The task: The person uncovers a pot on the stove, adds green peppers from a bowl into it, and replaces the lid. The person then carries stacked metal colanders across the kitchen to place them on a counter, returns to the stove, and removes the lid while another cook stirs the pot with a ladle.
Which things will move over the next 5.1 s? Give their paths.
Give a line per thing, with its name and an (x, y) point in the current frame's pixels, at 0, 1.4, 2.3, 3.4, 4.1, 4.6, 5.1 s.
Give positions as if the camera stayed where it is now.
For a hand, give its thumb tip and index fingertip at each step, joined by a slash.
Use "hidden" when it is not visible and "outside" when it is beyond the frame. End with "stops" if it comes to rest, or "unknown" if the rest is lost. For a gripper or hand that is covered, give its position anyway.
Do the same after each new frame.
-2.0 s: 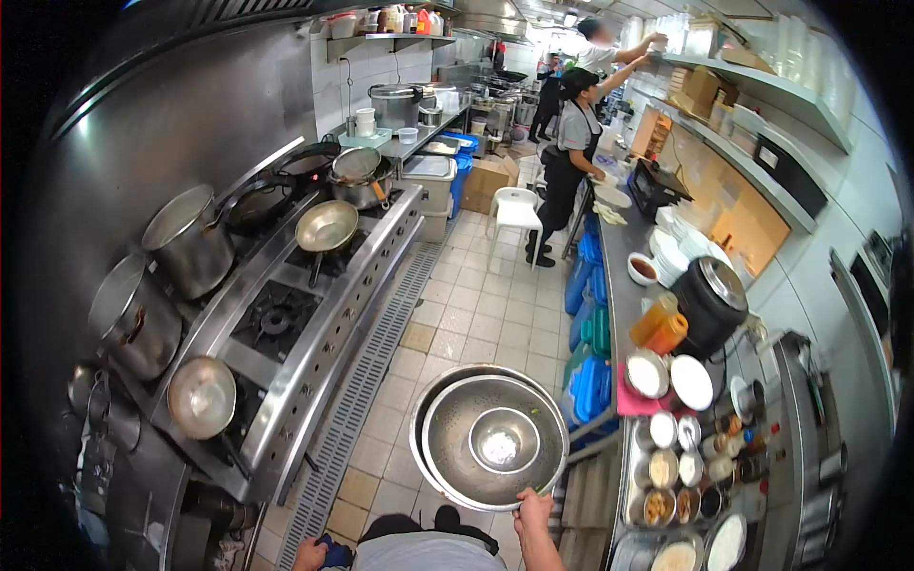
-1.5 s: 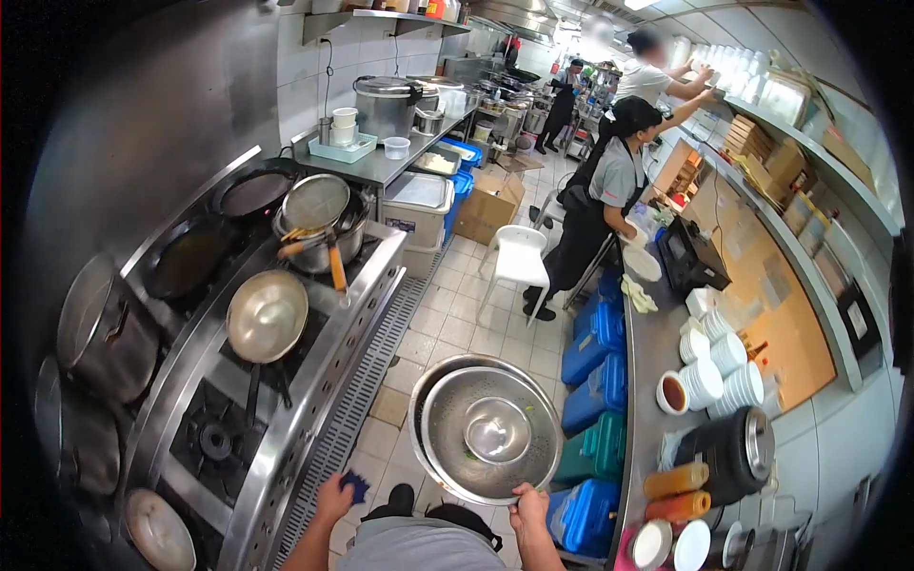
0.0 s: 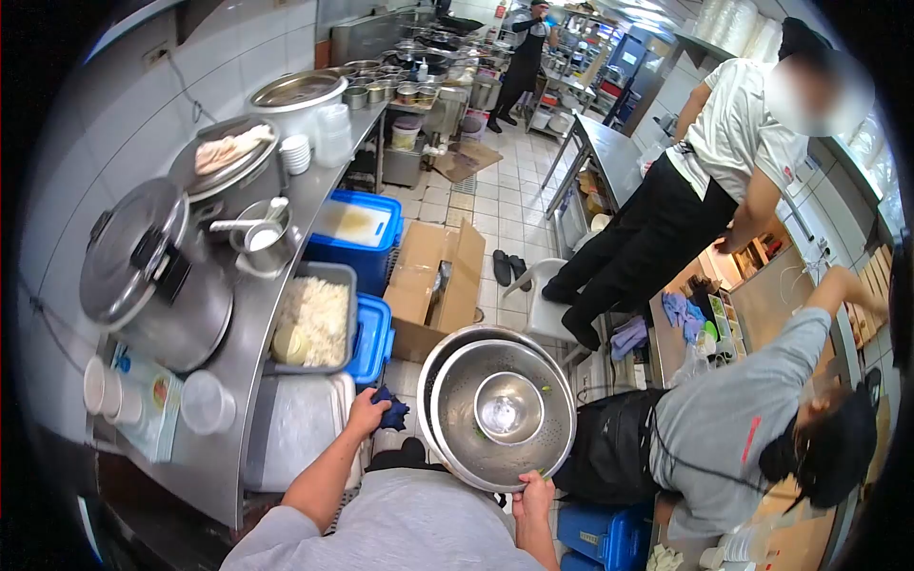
stack of metal colander and bowls: (498, 408) (514, 218) (558, 165) (560, 119) (571, 97) (598, 110) (626, 121)
blue and red potholder cloth: (390, 408) (375, 251) (455, 200) (521, 110) (496, 107) (555, 95) (564, 103)
left hand: (389, 404)/(383, 397) (375, 246)/(372, 247) (451, 195)/(449, 197) (521, 108)/(518, 109) (498, 106)/(491, 105) (554, 94)/(552, 94) (566, 104)/(563, 102)
right hand: (523, 476)/(532, 470) (529, 223)/(536, 224) (574, 165)/(577, 167) (572, 117)/(574, 118) (578, 98)/(580, 99) (595, 106)/(597, 109) (622, 117)/(624, 120)

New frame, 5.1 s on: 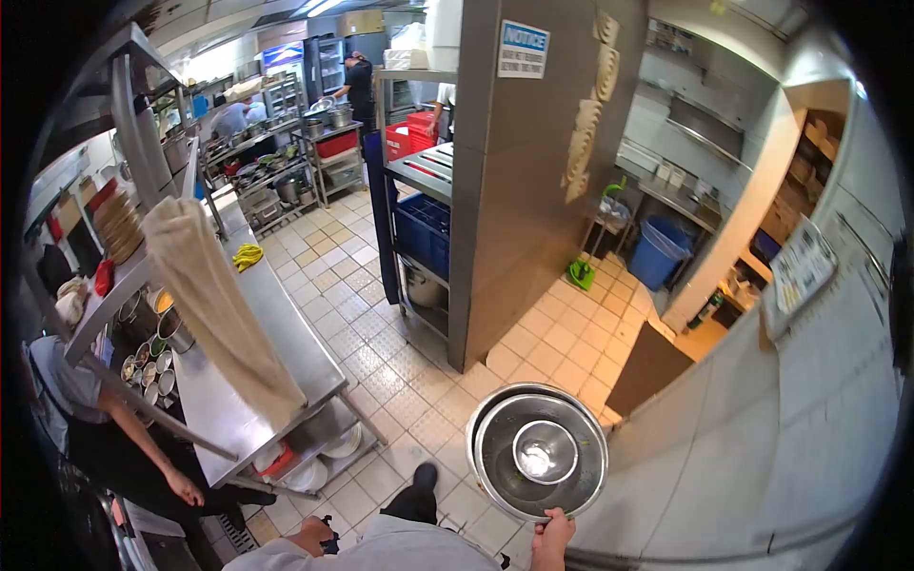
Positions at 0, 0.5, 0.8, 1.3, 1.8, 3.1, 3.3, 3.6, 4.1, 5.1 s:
stack of metal colander and bowls: (538, 451) (584, 326) (618, 288) (649, 227) (666, 196) (658, 167) (658, 167) (658, 167) hidden hidden
blue and red potholder cloth: (328, 537) (456, 340) (512, 296) (558, 254) (587, 227) (592, 220) (596, 229) (592, 228) (636, 305) (536, 559)
left hand: (334, 537)/(321, 530) (457, 343)/(452, 341) (511, 297)/(509, 292) (555, 255)/(547, 255) (585, 227)/(582, 225) (590, 217)/(586, 217) (593, 225)/(592, 224) (590, 226)/(589, 224) (631, 297)/(635, 298) (542, 551)/(543, 557)
right hand: (548, 513)/(557, 507) (590, 368)/(595, 370) (623, 316)/(626, 318) (655, 236)/(656, 238) (670, 201)/(672, 203) (641, 300)/(638, 304) (612, 307)/(607, 304) (573, 305)/(572, 310) (534, 356)/(529, 354) (475, 409)/(477, 407)

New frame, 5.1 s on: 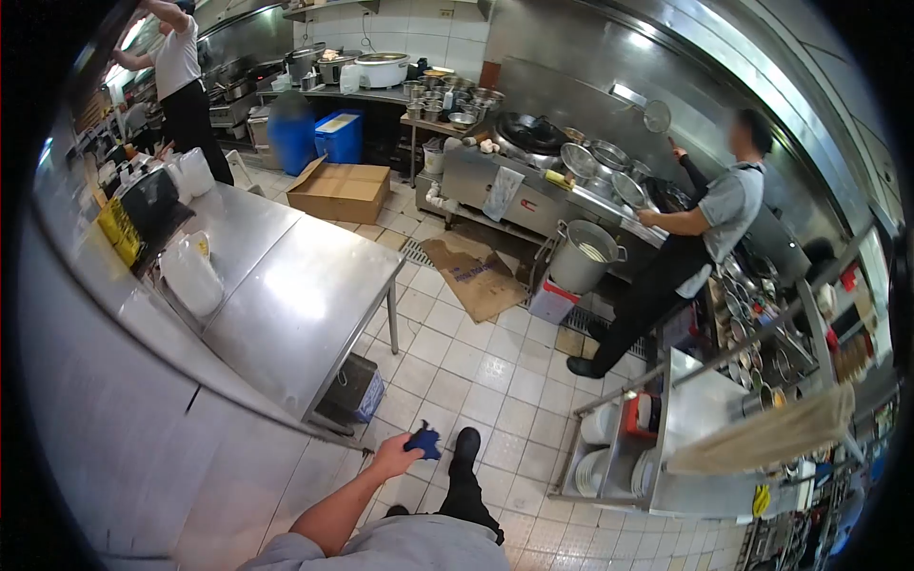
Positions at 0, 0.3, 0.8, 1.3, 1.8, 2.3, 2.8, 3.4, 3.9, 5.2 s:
blue and red potholder cloth: (424, 443) (478, 354) (467, 245) (428, 197) (402, 164) (365, 190) (324, 205) (297, 191) (280, 178) (257, 169)
left hand: (423, 453)/(415, 445) (478, 357)/(477, 354) (459, 245)/(452, 249) (420, 192)/(428, 196) (393, 159)/(398, 161) (354, 182)/(357, 191) (317, 200)/(318, 210) (295, 186)/(291, 195) (277, 175)/(275, 181) (257, 166)/(255, 172)
right hand: (515, 566)/(512, 569) (530, 467)/(531, 464) (470, 240)/(471, 246) (477, 179)/(473, 182) (504, 186)/(502, 189) (502, 185)/(501, 194) (430, 170)/(432, 171) (393, 175)/(394, 177) (321, 129)/(321, 131) (305, 141)/(306, 144)

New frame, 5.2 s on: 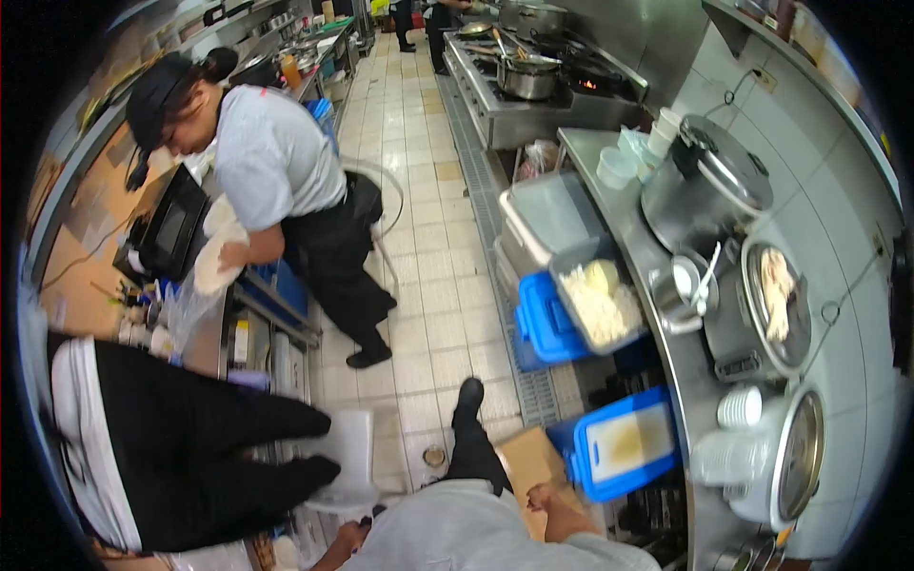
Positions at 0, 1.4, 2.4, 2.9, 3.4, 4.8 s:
blue and red potholder cloth: (371, 518) hidden (362, 75) (370, 68) (381, 59) (367, 32)
left hand: (370, 528)/(361, 531) (390, 215)/(386, 222) (361, 73)/(363, 76) (373, 67)/(370, 69) (384, 57)/(381, 62) (366, 30)/(366, 33)
right hand: (527, 494)/(523, 497) (464, 152)/(463, 155) (430, 76)/(432, 80) (418, 56)/(419, 59) (420, 38)/(422, 41) (410, 23)/(411, 25)

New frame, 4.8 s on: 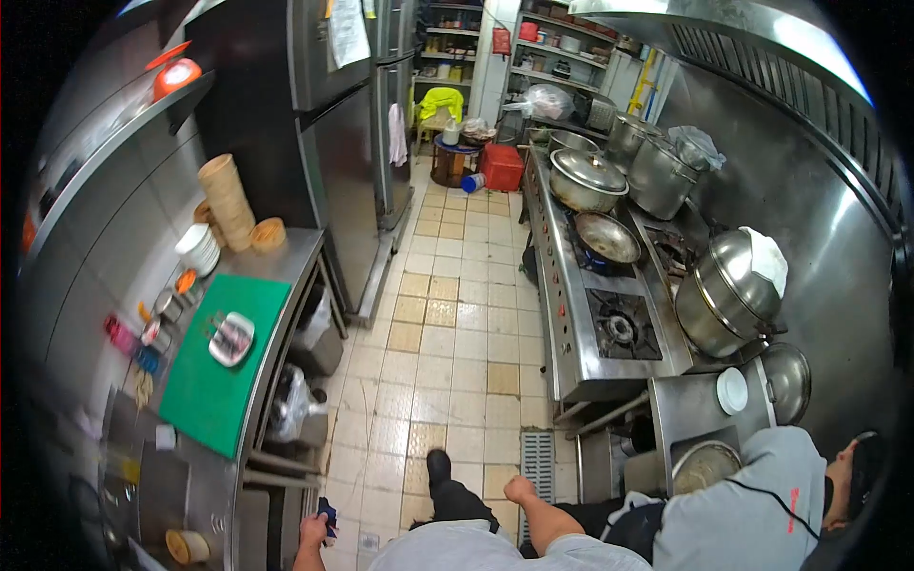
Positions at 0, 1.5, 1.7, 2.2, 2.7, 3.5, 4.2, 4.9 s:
blue and red potholder cloth: (327, 520) (395, 192) (398, 183) (430, 140) (459, 125) (509, 126) (514, 115) (561, 113)
long-handled metal ladle: hidden (545, 149) (545, 149) (545, 149) (553, 148) (555, 128) (543, 117) (503, 139)
left hand: (325, 514)/(324, 522) (397, 187)/(393, 193) (402, 182)/(397, 185) (433, 138)/(432, 141) (460, 124)/(458, 126) (509, 124)/(510, 127) (517, 112)/(517, 119) (562, 109)/(564, 115)
right hand: (509, 487)/(511, 487) (482, 231)/(482, 236) (489, 183)/(489, 188) (504, 155)/(506, 159) (530, 147)/(534, 154) (535, 129)/(539, 132) (524, 119)/(519, 118) (486, 142)/(481, 140)

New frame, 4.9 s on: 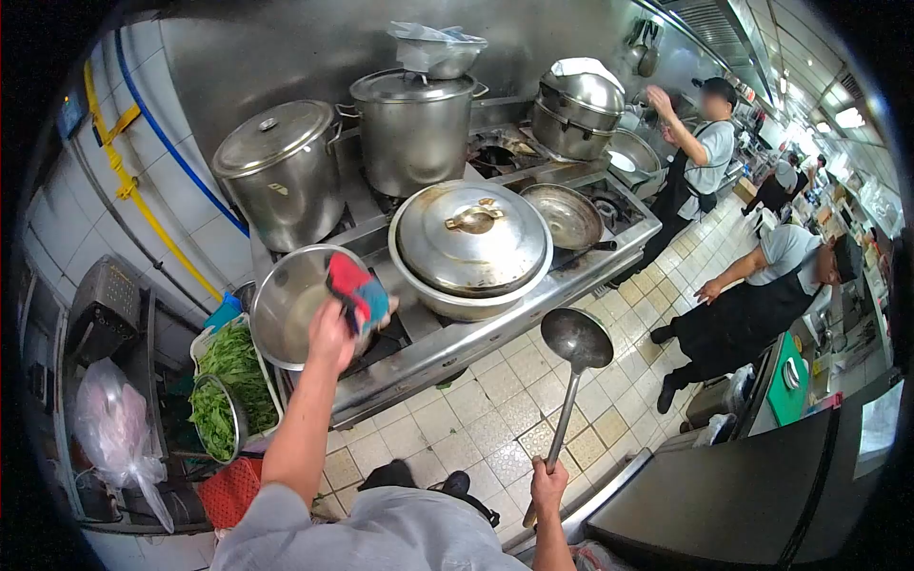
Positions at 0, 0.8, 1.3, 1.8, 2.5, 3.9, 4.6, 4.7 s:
blue and red potholder cloth: (357, 293) (488, 211) (487, 196) (325, 256) (301, 292) (442, 302) stops
long-handled metal ladle: (568, 401) (617, 330) (616, 275) (587, 265) (554, 243) (542, 237) (540, 241) (536, 246)
wide stained metal pot lid: (470, 236) (477, 233) (474, 216) (340, 270) (317, 302) (315, 294) stops
left hand: (340, 290)/(360, 284) (485, 210)/(476, 213) (485, 199)/(475, 194) (322, 251)/(308, 247) (297, 285)/(285, 285) (446, 300)/(441, 309) stops
right hand: (538, 458)/(540, 472) (592, 381)/(594, 390) (607, 319)/(615, 330) (584, 312)/(589, 322) (589, 291)/(589, 275) (557, 251)/(563, 242) (540, 254)/(543, 255) (538, 258)/(539, 258)

